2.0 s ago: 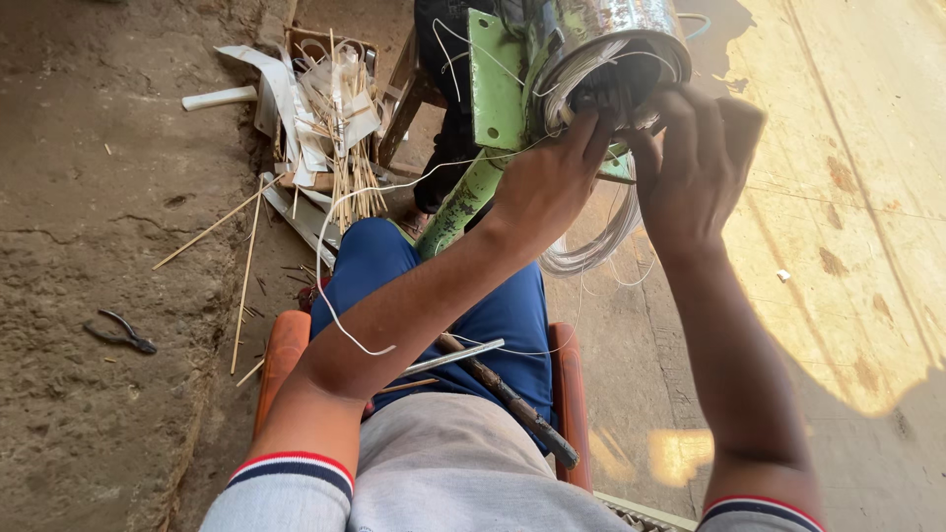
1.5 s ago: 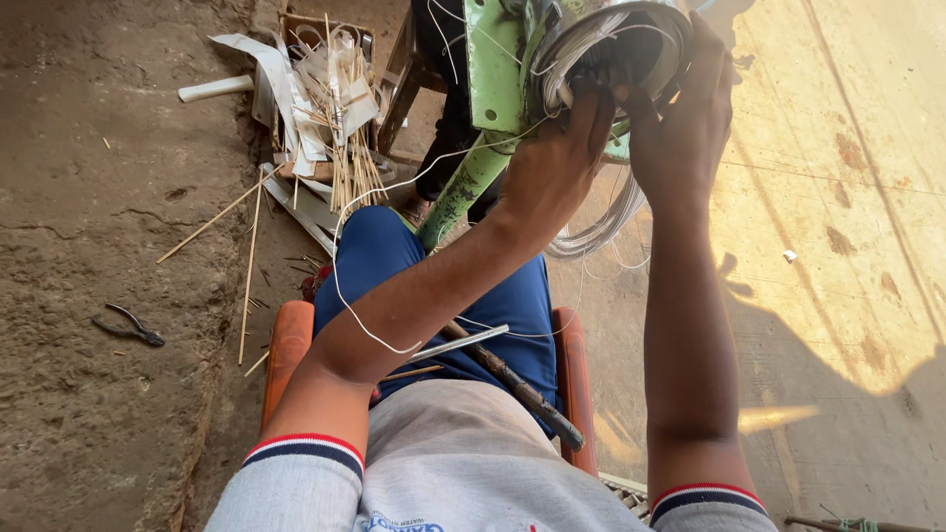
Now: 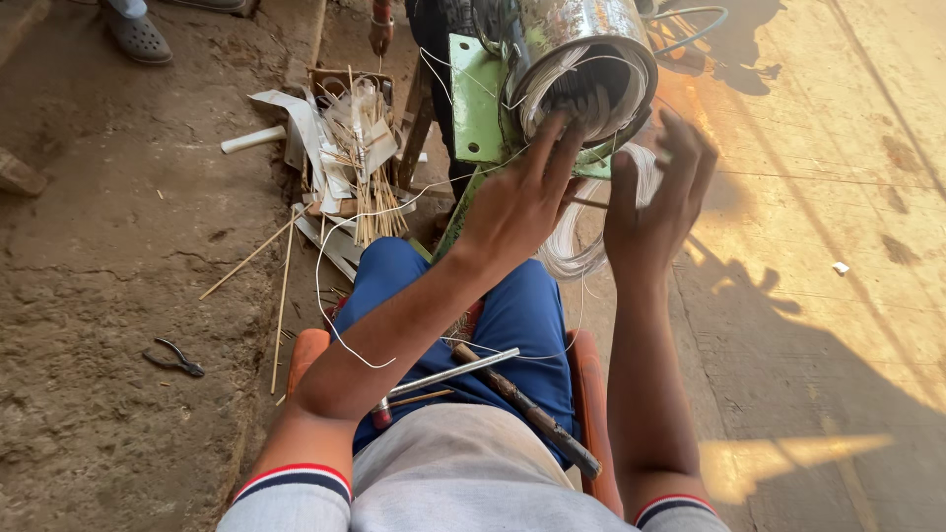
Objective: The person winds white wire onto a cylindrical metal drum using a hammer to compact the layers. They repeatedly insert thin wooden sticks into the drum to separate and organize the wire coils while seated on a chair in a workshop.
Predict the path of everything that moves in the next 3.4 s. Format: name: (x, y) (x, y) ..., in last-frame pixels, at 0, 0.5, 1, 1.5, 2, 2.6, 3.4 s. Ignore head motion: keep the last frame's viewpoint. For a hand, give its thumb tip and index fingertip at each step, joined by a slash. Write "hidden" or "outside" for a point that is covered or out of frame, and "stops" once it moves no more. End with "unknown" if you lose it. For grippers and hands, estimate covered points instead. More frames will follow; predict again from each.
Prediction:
cylindrical metal drum with white windings: (579, 62) (544, 68) (544, 68) (544, 68) (544, 68) (574, 66) (612, 58)
thin wooden stick: (588, 202) (592, 194) (584, 113) (579, 111) hidden hidden hidden
left hand: (582, 181)/(570, 123) (559, 183)/(564, 114) (488, 168)/(549, 122) (496, 175)/(547, 124) (524, 148)/(533, 131) (558, 76)/(595, 22) (544, 95)/(576, 58)
right hand: (616, 156)/(654, 127) (625, 218)/(642, 208) (594, 133)/(606, 132) (589, 135)/(597, 131) (560, 124)/(558, 111) (561, 124)/(560, 100) (572, 114)/(572, 89)

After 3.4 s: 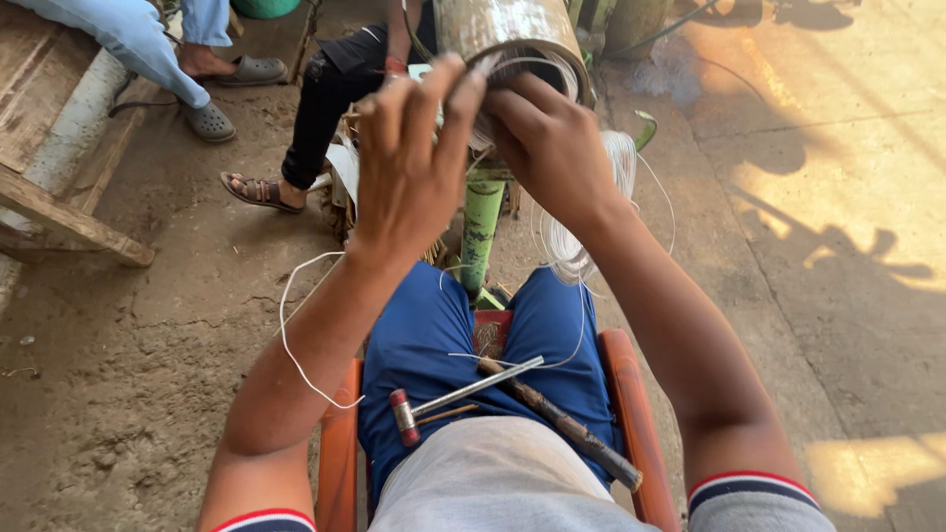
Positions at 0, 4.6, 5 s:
cylindrical metal drum with white windings: (513, 52) (536, 55) (521, 67)
red-tipped mallet with metal handle: (457, 395) (597, 123) (649, 180)
left hand: (458, 108)/(470, 66) (409, 8)/(420, 12) (400, 12)/(409, 14)
right hand: (490, 119)/(481, 95) (639, 188)/(619, 146) (674, 260)/(680, 222)

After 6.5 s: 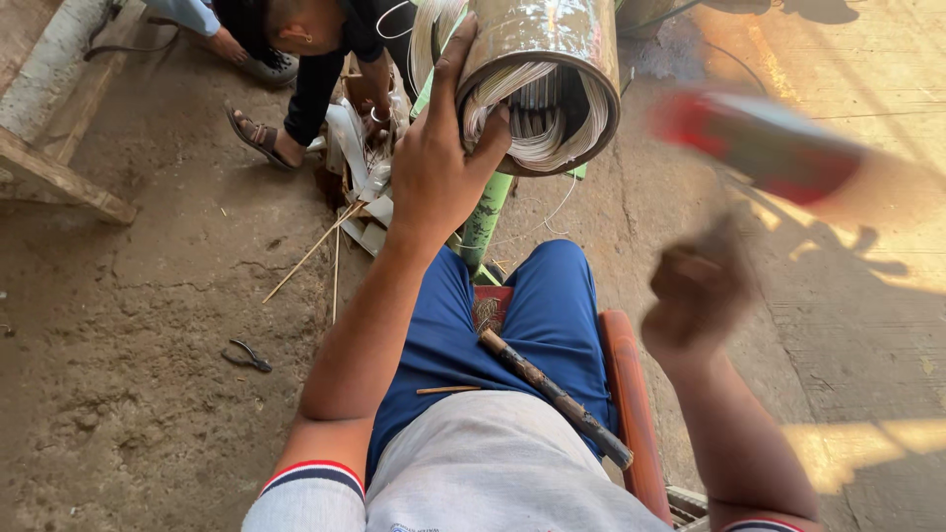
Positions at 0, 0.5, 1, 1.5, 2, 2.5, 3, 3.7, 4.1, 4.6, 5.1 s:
cylindrical metal drum with white windings: (541, 74) (543, 62) (543, 65) (545, 62) (547, 61) (550, 59) (549, 53) (549, 56) (544, 55) (534, 51) (504, 28)
red-tipped mallet with metal handle: (739, 177) (586, 155) (580, 155) (575, 142) (602, 187) (541, 159) (546, 188) (559, 152) (596, 166) (497, 337) (483, 386)
left hand: (505, 112)/(461, 26) (499, 113)/(458, 25) (499, 114)/(456, 36) (501, 110)/(459, 30) (499, 111)/(458, 36) (478, 135)/(456, 37) (467, 122)/(449, 34) (512, 141)/(453, 40) (502, 127)/(449, 42) (481, 98)/(422, 22) (394, 35)/outside
right hand: (689, 258)/(679, 244) (631, 255)/(626, 201) (620, 236)/(615, 186) (636, 241)/(619, 190) (622, 254)/(630, 208) (593, 249)/(597, 205) (569, 260)/(576, 228) (559, 237)/(573, 196) (602, 244)/(614, 204) (559, 372)/(539, 341) (536, 401)/(510, 389)

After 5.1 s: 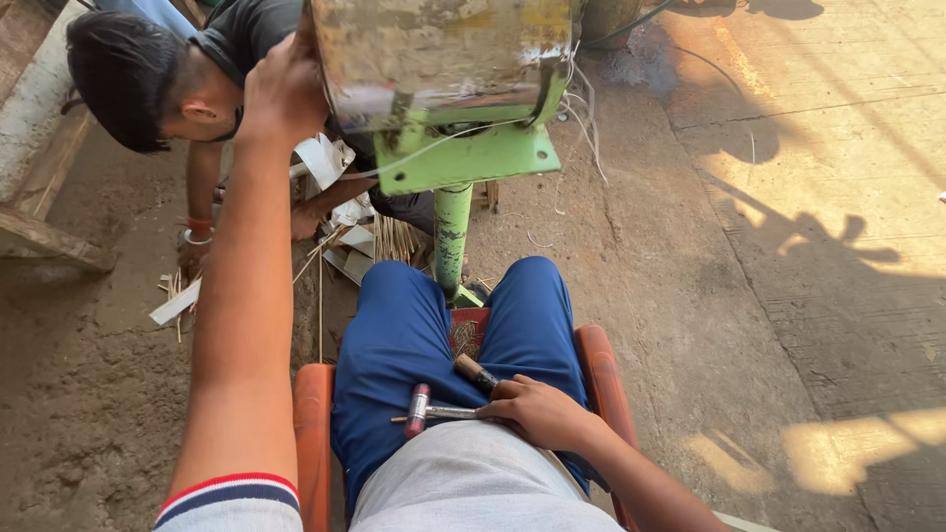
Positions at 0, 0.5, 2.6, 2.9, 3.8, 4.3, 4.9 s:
cylindrical metal drum with white windings: (443, 56) (512, 60) (465, 77) (441, 80) stops
left hand: (336, 68)/outside (468, 39)/(420, 19) (405, 68)/(404, 42) (434, 119)/(409, 81) (472, 179)/(472, 131) (499, 171)/(487, 128) (499, 164)/(493, 122)
right hand: (504, 424)/(478, 414) (495, 410)/(481, 397) outside (502, 226)/(503, 213) (521, 191)/(524, 149) (649, 267)/(632, 271) (591, 260)/(591, 266)

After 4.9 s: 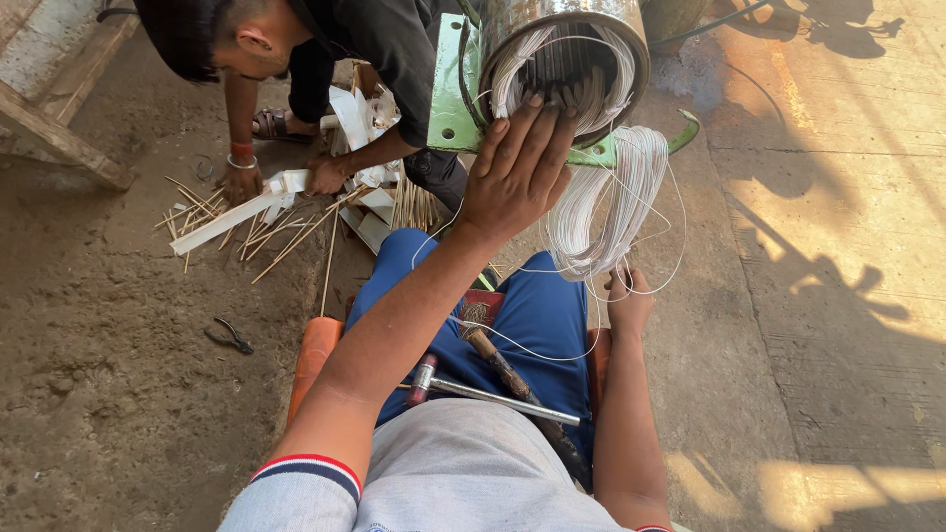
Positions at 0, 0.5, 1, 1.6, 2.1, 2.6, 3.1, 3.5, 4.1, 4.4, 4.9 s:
right hand: (618, 268)/(616, 274) (599, 264)/(605, 267) stops

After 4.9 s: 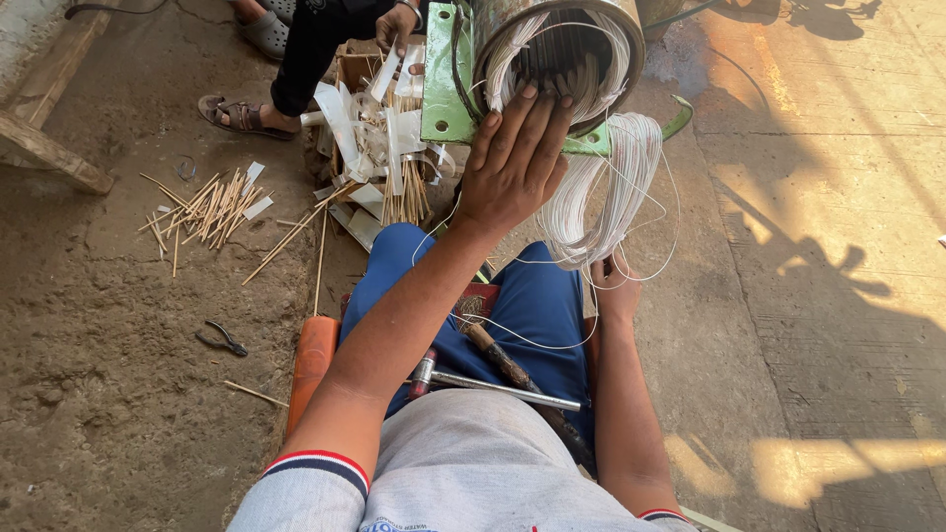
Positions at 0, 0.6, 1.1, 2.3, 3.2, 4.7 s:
left hand: (560, 145)/(566, 101) (563, 146)/(567, 103) (560, 147)/(566, 102) (548, 155)/(548, 115) (557, 153)/(566, 116) (550, 155)/(559, 113)
right hand: (596, 256)/(602, 259) (599, 256)/(604, 260) (705, 279)/(684, 272) (559, 174)/(550, 105) (550, 144)/(552, 109) (550, 159)/(566, 106)

